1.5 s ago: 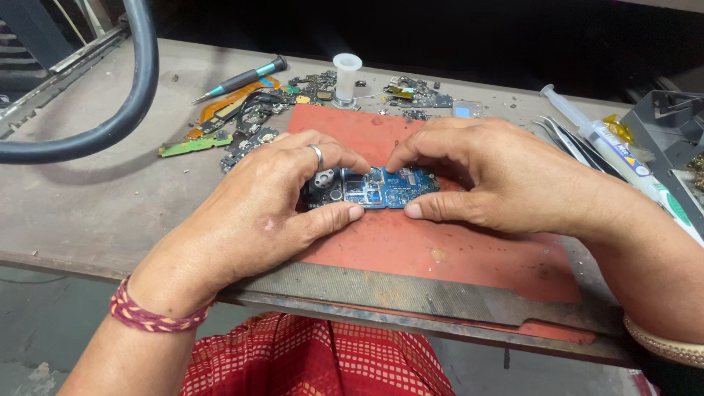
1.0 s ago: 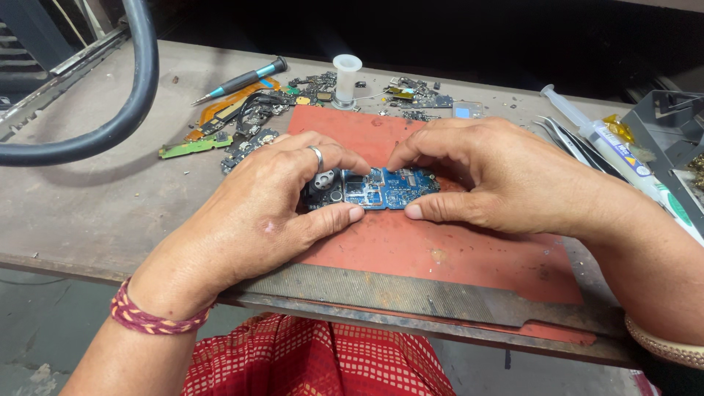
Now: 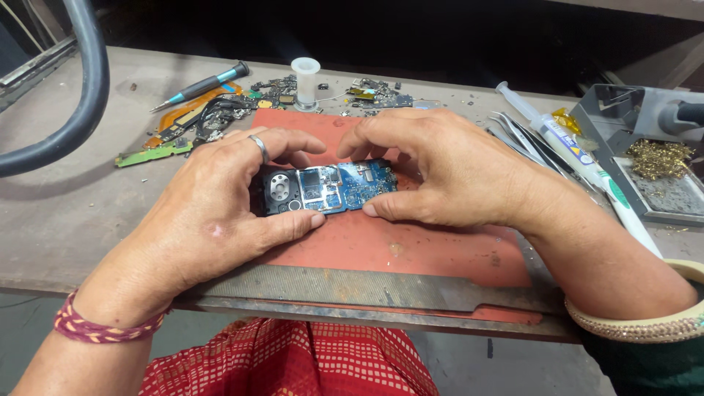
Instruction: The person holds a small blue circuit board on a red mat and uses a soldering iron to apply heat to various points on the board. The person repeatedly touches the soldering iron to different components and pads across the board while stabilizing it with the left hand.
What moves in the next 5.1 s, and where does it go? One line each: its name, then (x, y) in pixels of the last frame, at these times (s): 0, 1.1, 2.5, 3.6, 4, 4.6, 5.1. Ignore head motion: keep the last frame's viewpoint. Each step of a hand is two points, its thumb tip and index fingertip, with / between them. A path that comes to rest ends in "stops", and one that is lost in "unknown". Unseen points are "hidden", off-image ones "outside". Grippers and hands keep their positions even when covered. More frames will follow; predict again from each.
blue circuit board: (332, 187) (336, 183) (338, 165) (341, 150) (345, 155) (353, 175) (357, 183)
left hand: (315, 223)/(316, 150) (315, 210)/(313, 139) (314, 196)/(346, 135) (341, 174)/(338, 136) (309, 151)/(337, 128) (312, 202)/(337, 118) (315, 212)/(333, 132)
right hand: (369, 214)/(346, 159) (379, 210)/(341, 131) (377, 201)/(349, 139) (354, 165)/(344, 134) (345, 175)/(351, 143) (340, 207)/(337, 152) (345, 221)/(333, 156)

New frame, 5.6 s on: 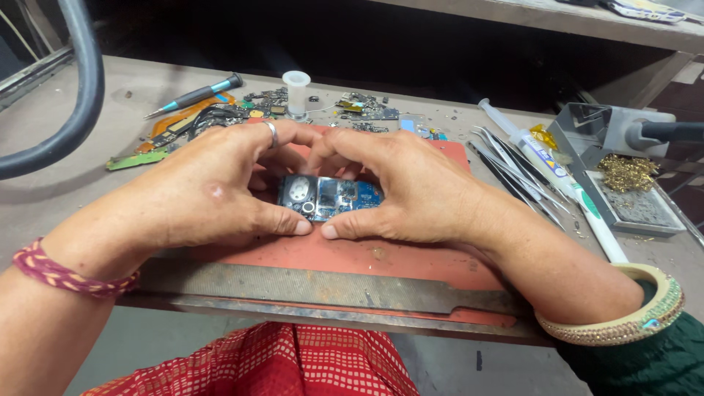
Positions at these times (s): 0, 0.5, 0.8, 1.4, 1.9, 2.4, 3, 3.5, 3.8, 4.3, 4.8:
blue circuit board: (339, 197) (339, 198) (336, 197) (318, 207) (309, 215) (303, 213) (377, 227) stops
black and grey-blue soldering iron: (684, 132) (684, 132) (684, 132) (684, 132) (684, 132) (684, 132) (684, 132) (684, 132) (684, 132) outside outside
left hand: (300, 228)/(322, 137) (307, 224)/(331, 141) (300, 224)/(325, 141) (294, 234)/(317, 142) (286, 238)/(305, 153) (302, 230)/(326, 149) (414, 185)/(426, 124) (524, 126)/(531, 82) (569, 132)/(571, 89) (646, 152)/(655, 98) (618, 180)/(620, 137)
right hand: (329, 240)/(316, 172) (331, 231)/(317, 172) (329, 232)/(317, 173) (327, 239)/(303, 176) (336, 247)/(300, 179) (338, 244)/(312, 193) (464, 189)/(448, 163) (615, 128)/(607, 105) outside outside outside

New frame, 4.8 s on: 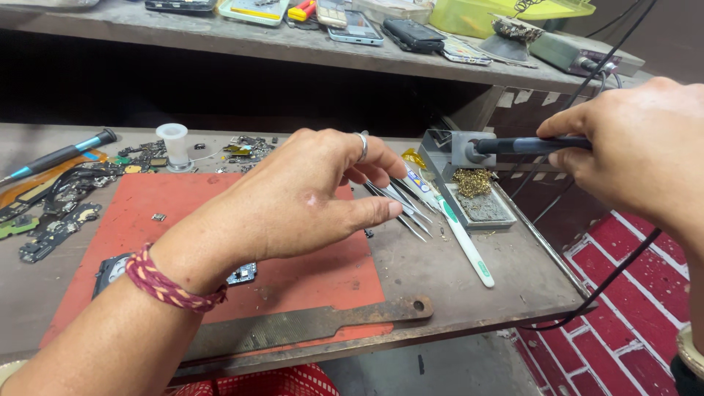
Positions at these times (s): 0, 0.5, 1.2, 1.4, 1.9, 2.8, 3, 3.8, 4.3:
black and grey-blue soldering iron: (533, 145) (552, 146) (518, 178) (546, 171) (550, 178) (510, 206) (505, 203) (495, 214) (495, 212)
left hand: (394, 211)/(400, 176) (388, 223)/(389, 193) (346, 212)/(345, 189) (347, 214)/(346, 189) (353, 226)/(348, 198) (342, 246)/(345, 220) (340, 256)/(341, 220) (322, 293)/(330, 245) (311, 283)/(318, 234)
right hand: (560, 160)/(554, 129) (572, 155)/(568, 124) (556, 186)/(552, 172) (574, 170)/(567, 162) (571, 179)/(571, 167) (516, 222)/(515, 189) (517, 219)/(517, 194) (509, 224)/(505, 192) (508, 215)/(507, 199)

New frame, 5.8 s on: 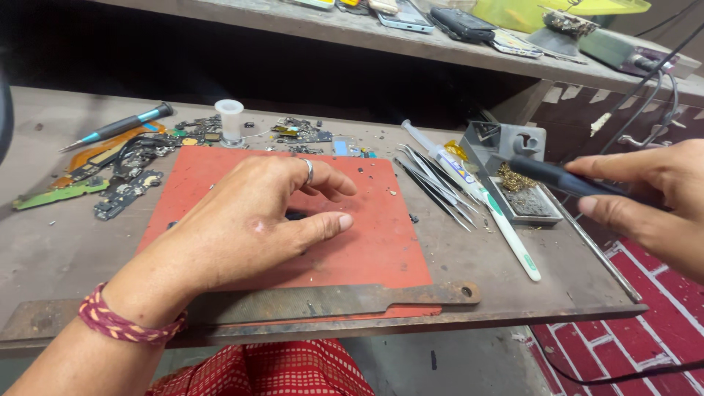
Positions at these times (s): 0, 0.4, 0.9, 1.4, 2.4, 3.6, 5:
blue circuit board: (295, 216) (295, 216) (295, 216) (222, 236) (237, 221) (244, 225) (242, 228)
black and grey-blue soldering iron: (574, 184) (433, 151) (365, 150) (377, 163) (392, 164) (398, 172) (335, 148)
left hand: (345, 221)/(347, 191) (268, 143)/(261, 107) (209, 146)/(212, 139) (215, 236)/(215, 199) (219, 246)/(224, 180) (225, 269)/(220, 150) (226, 257)/(223, 213)
right hand: (572, 206)/(559, 167) (440, 179)/(438, 140) (394, 166)/(382, 141) (409, 167)/(395, 152) (427, 170)/(412, 158) (423, 186)/(417, 162) (353, 154)/(354, 138)

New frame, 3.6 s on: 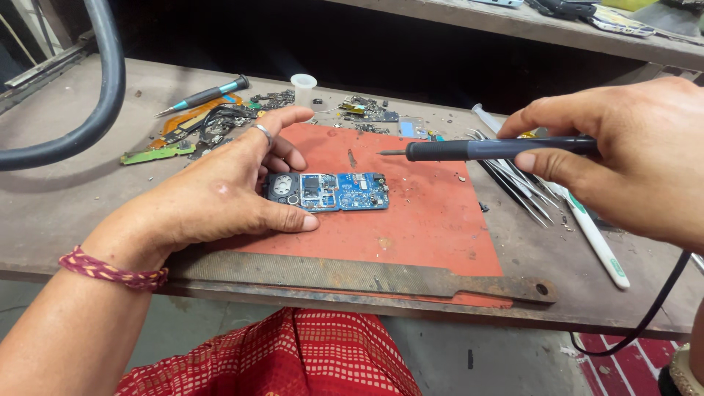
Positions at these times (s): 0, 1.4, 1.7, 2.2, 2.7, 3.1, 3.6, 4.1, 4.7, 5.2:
blue circuit board: (328, 191) (327, 193) (324, 194) (319, 187) (322, 188) (320, 189) (314, 185) (313, 185) (325, 193) (327, 197)
black and grey-blue soldering iron: (491, 150) (430, 117) (423, 126) (428, 124) (454, 142) (450, 153) (431, 152) (421, 141) (457, 156) (469, 177)
left hand: (309, 232)/(308, 115) (312, 220)/(308, 178) (303, 217)/(294, 179) (293, 216)/(297, 166) (296, 215)/(290, 123) (296, 214)/(287, 116) (284, 211)/(273, 104) (285, 213)/(270, 98) (299, 222)/(278, 113) (303, 227)/(279, 113)
right hand: (522, 165)/(514, 140) (452, 124)/(450, 109) (446, 131)/(444, 115) (458, 131)/(454, 118) (482, 150)/(486, 133) (477, 166)/(475, 143) (464, 166)/(459, 139) (456, 143)/(454, 128) (499, 170)/(492, 146) (502, 189)/(497, 154)

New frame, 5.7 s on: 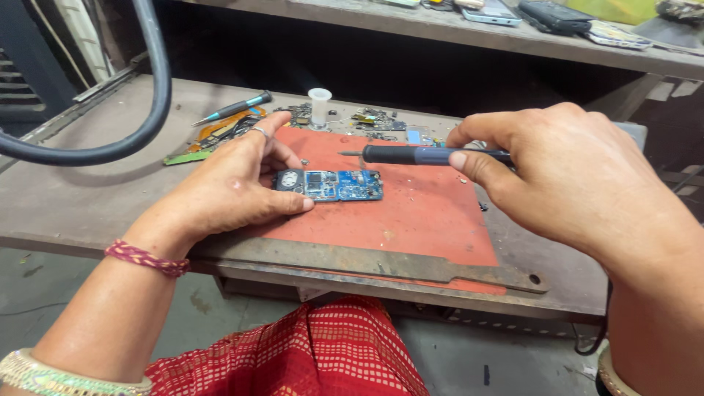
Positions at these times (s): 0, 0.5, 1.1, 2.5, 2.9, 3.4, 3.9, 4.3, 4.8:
black and grey-blue soldering iron: (433, 156) (432, 151) (446, 153) (435, 151) (433, 155) (445, 163) stops
left hand: (302, 208)/(282, 115) (306, 204)/(283, 108) (297, 185)/(278, 104) (300, 198)/(307, 122) (304, 196)/(309, 125) (309, 199)/(309, 131) stops
right hand: (464, 159)/(462, 143) (464, 154)/(462, 140) (475, 156)/(474, 143) (469, 150)/(464, 140) (467, 157)/(460, 142) (483, 167)/(470, 149) (480, 175)/(473, 149) (475, 176)/(472, 147) (489, 174)/(484, 155)

